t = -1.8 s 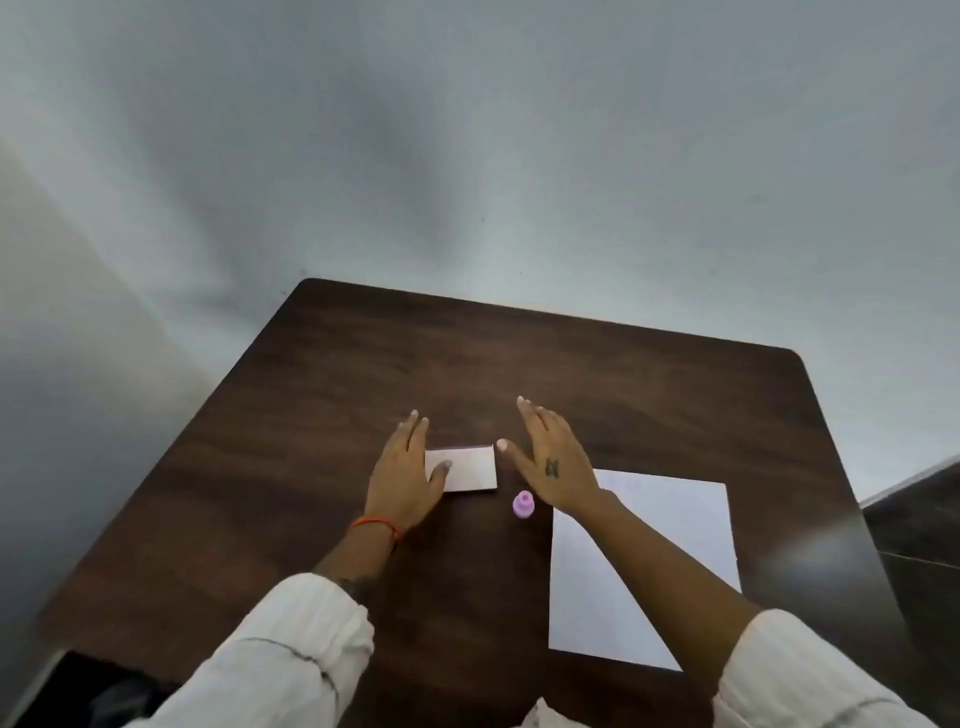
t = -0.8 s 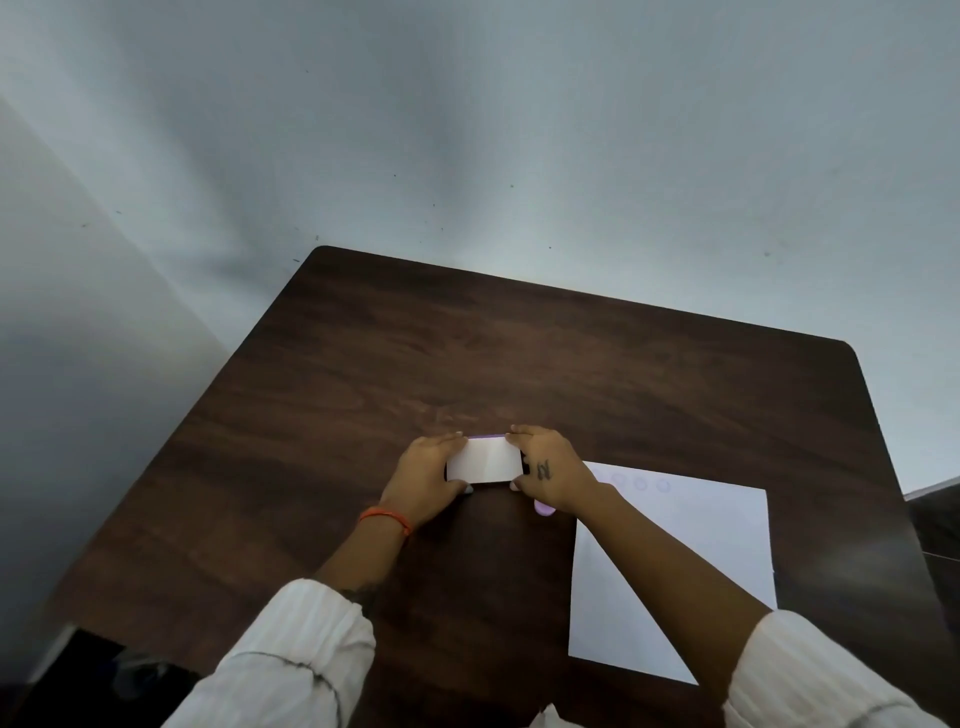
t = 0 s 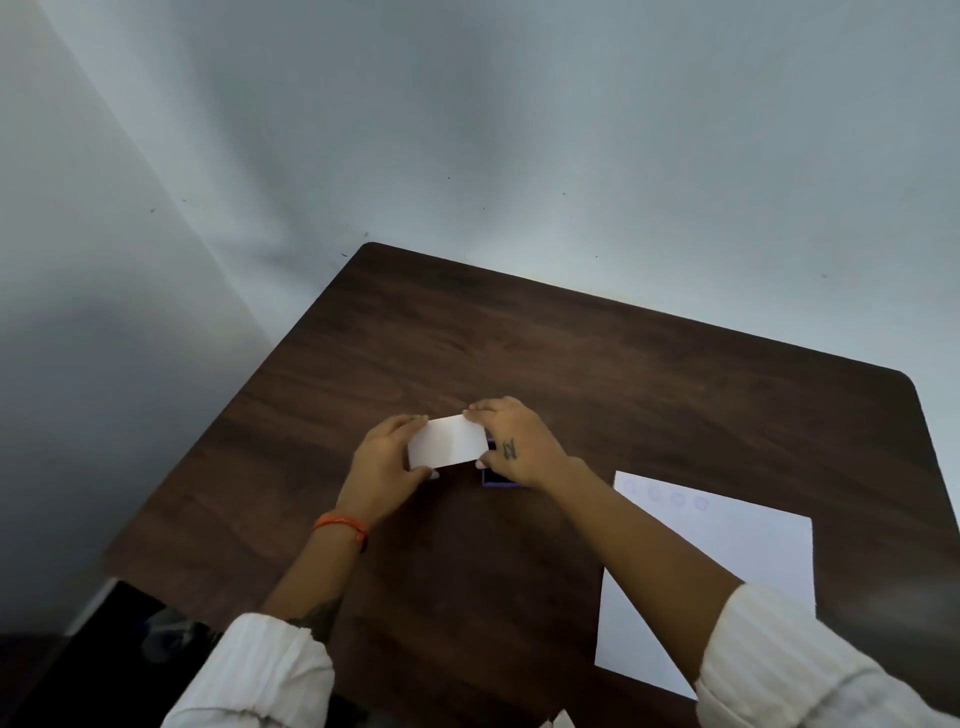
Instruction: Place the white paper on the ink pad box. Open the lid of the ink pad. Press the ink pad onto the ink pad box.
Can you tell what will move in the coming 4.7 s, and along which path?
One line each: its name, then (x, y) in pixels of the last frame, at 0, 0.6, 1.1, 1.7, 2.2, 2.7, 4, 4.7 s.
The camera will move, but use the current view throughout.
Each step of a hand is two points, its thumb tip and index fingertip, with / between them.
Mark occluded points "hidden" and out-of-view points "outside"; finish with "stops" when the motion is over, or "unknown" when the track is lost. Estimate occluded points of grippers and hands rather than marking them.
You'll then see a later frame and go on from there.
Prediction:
white rectangular ink pad lid: (447, 441) (431, 479) (413, 481) stops
small pink stamp: (581, 509) (581, 509) (581, 509) (585, 506) (600, 497) (607, 511) (652, 530) (524, 463)
left hand: (433, 470)/(422, 412) (422, 509)/(410, 451) (546, 502)/(540, 435) (571, 518)/(579, 496) (595, 509)/(590, 486) (595, 517)/(591, 497) (576, 539)/(571, 504) (503, 489)/(483, 418)
right hand: (480, 462)/(467, 405) (463, 495)/(445, 444) (552, 450)/(566, 406) (571, 498)/(575, 508) (595, 491)/(599, 480) (601, 500)/(601, 493) (640, 521)/(636, 514) (527, 456)/(522, 448)

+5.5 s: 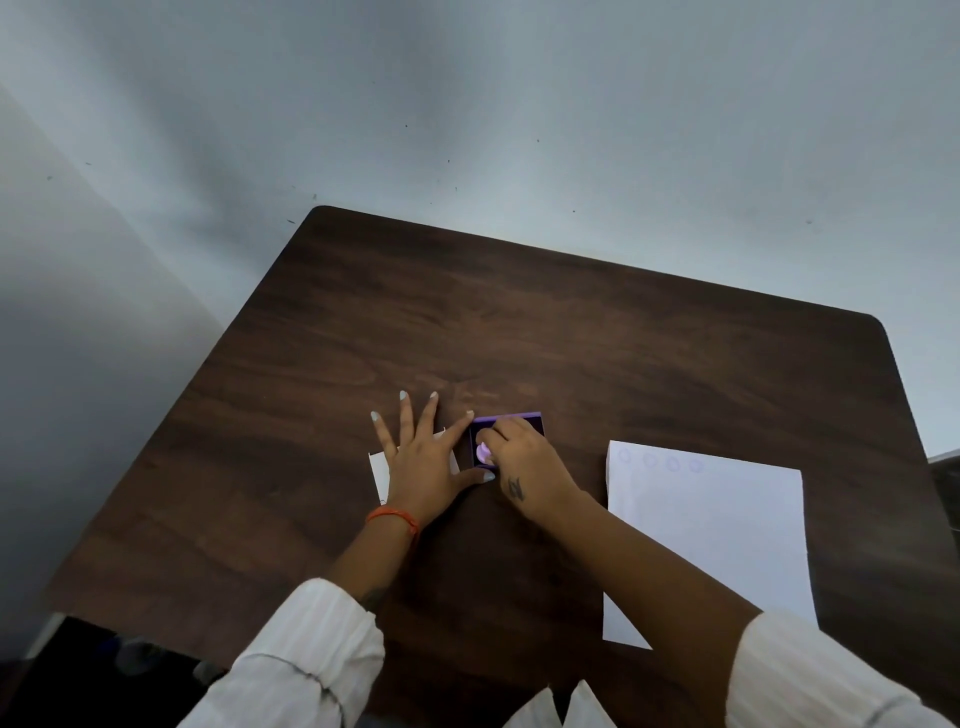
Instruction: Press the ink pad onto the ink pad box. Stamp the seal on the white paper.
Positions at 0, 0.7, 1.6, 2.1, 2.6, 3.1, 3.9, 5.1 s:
small pink stamp: (486, 452) (487, 429) (490, 427) (484, 435) (486, 447) (482, 449) (660, 502) (775, 512)
left hand: (492, 466)/(470, 405) (492, 466)/(470, 406) (491, 467)/(469, 406) (490, 467)/(468, 406) (488, 466)/(468, 404) (485, 468)/(470, 406) (491, 470)/(460, 400) (673, 527)/(665, 463)
right hand: (491, 464)/(477, 432) (498, 420)/(498, 426) (499, 421)/(499, 425) (489, 449)/(484, 419) (490, 461)/(482, 426) (487, 459)/(481, 424) (669, 517)/(646, 487) (786, 519)/(749, 491)

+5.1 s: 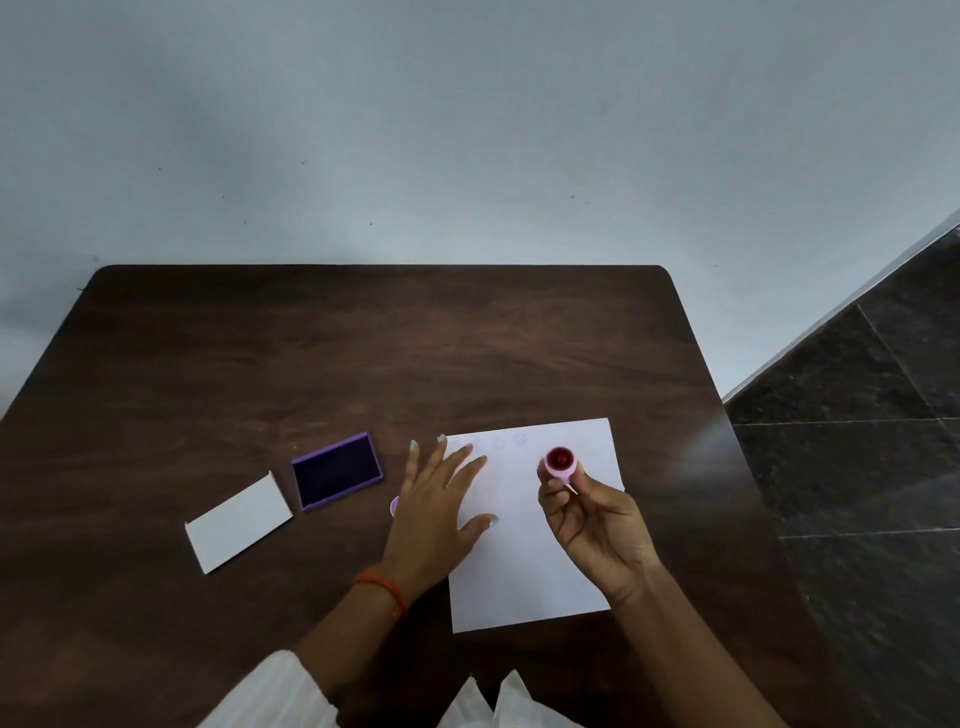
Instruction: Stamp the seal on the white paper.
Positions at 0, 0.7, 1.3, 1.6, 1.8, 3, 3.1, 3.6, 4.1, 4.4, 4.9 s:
small pink stamp: (561, 465) (572, 447) (568, 446) (569, 444) (568, 443) (549, 431) (548, 430) (541, 430) (541, 434) (539, 435) (604, 425)
right hand: (567, 470)/(542, 453) (575, 453)/(554, 443) (571, 459)/(561, 436) (576, 453)/(567, 433) (575, 453)/(569, 433) (542, 416)/(550, 437) (539, 415)/(548, 434) (527, 422)/(541, 435) (534, 429)/(541, 442) (540, 427)/(541, 443) (597, 415)/(594, 422)

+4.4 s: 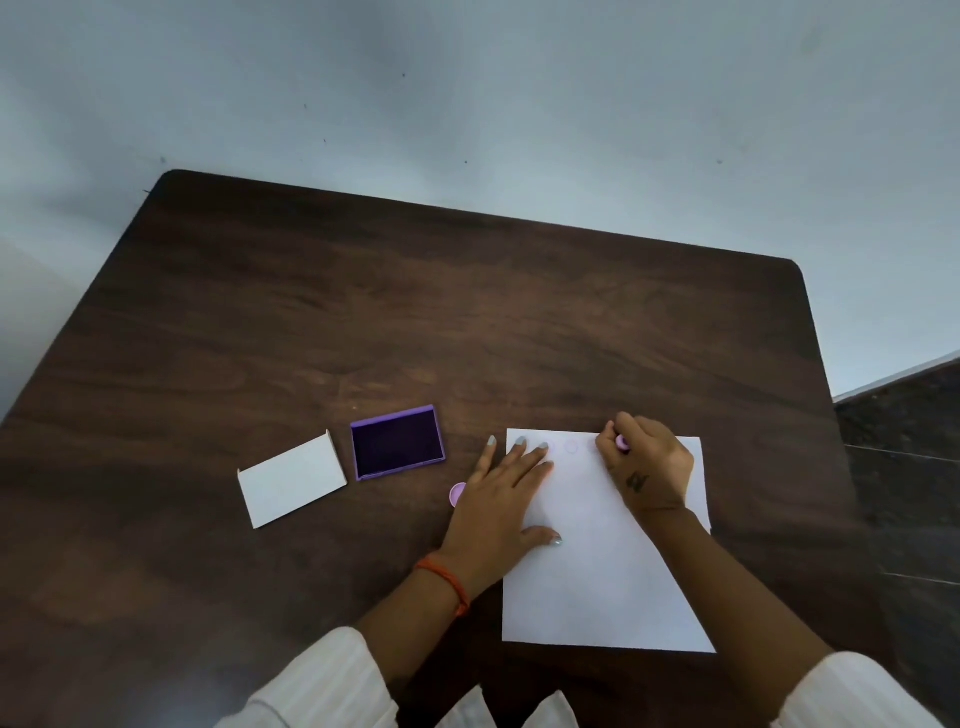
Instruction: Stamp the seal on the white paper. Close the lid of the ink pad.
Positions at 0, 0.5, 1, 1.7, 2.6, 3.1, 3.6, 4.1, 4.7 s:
small pink stamp: (621, 443) (716, 457) (663, 542) (624, 546) (522, 555) (522, 562) (520, 562) (515, 555) (516, 548)
round pink stamp cap: (458, 495) (458, 495) (463, 497) (474, 501) (494, 559) (493, 562) (493, 558) (495, 550) (491, 545)
left hand: (562, 523)/(553, 448) (561, 523)/(552, 448) (479, 507)/(465, 446) (485, 510)/(483, 479) (515, 565)/(505, 529) (516, 576)/(498, 555) (514, 575)/(496, 549) (514, 563)/(494, 542) (511, 559)/(489, 540)
right hand: (623, 434)/(623, 453) (707, 443)/(706, 453) (653, 519)/(645, 539) (617, 520)/(598, 539) (515, 530)/(521, 546) (503, 547)/(502, 541) (502, 555)/(499, 533) (510, 542)/(503, 529) (505, 540)/(501, 518)

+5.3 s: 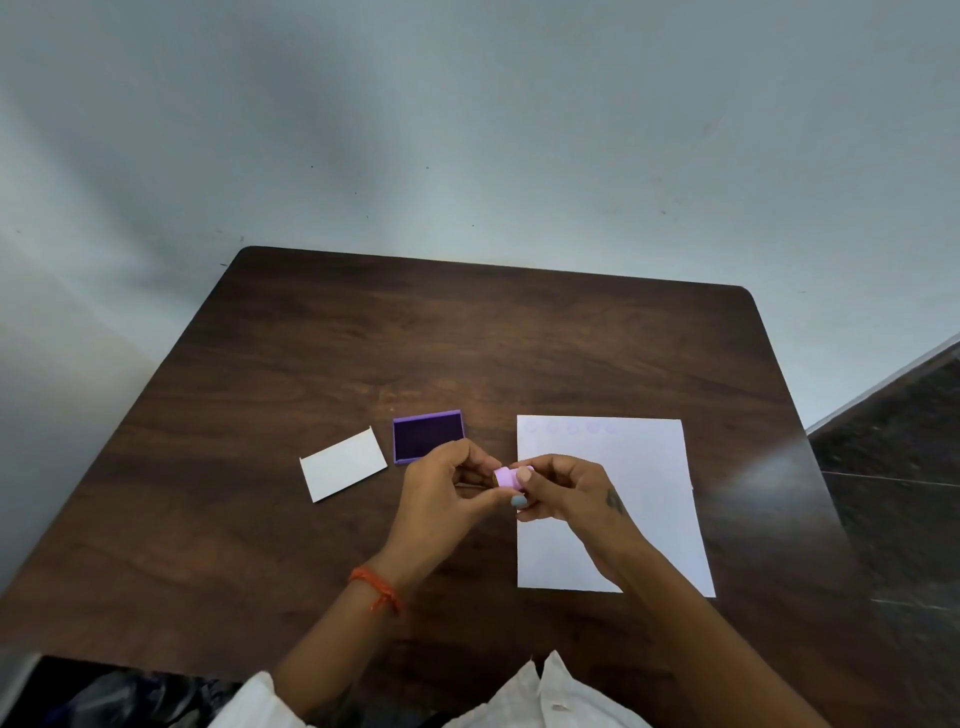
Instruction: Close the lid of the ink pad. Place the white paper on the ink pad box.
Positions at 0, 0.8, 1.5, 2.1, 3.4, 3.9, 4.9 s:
white rectangular ink pad lid: (343, 465) (343, 465) (343, 465) (345, 464) (426, 441) stops
small pink stamp: (518, 477) (507, 474) (479, 469) (469, 467) stops
round pink stamp cap: (501, 477) (490, 475) (478, 477) stops
left hand: (517, 484)/(499, 470) (509, 495)/(494, 441) (430, 494)/(420, 455) (342, 499)/(305, 445) (404, 462)/(392, 412) (408, 460)/(398, 411) (411, 457)/(400, 408)
right hand: (515, 469)/(507, 468) (490, 475)/(495, 458) (462, 472)/(478, 450) (369, 474)/(354, 418) (442, 455)/(442, 406) stops

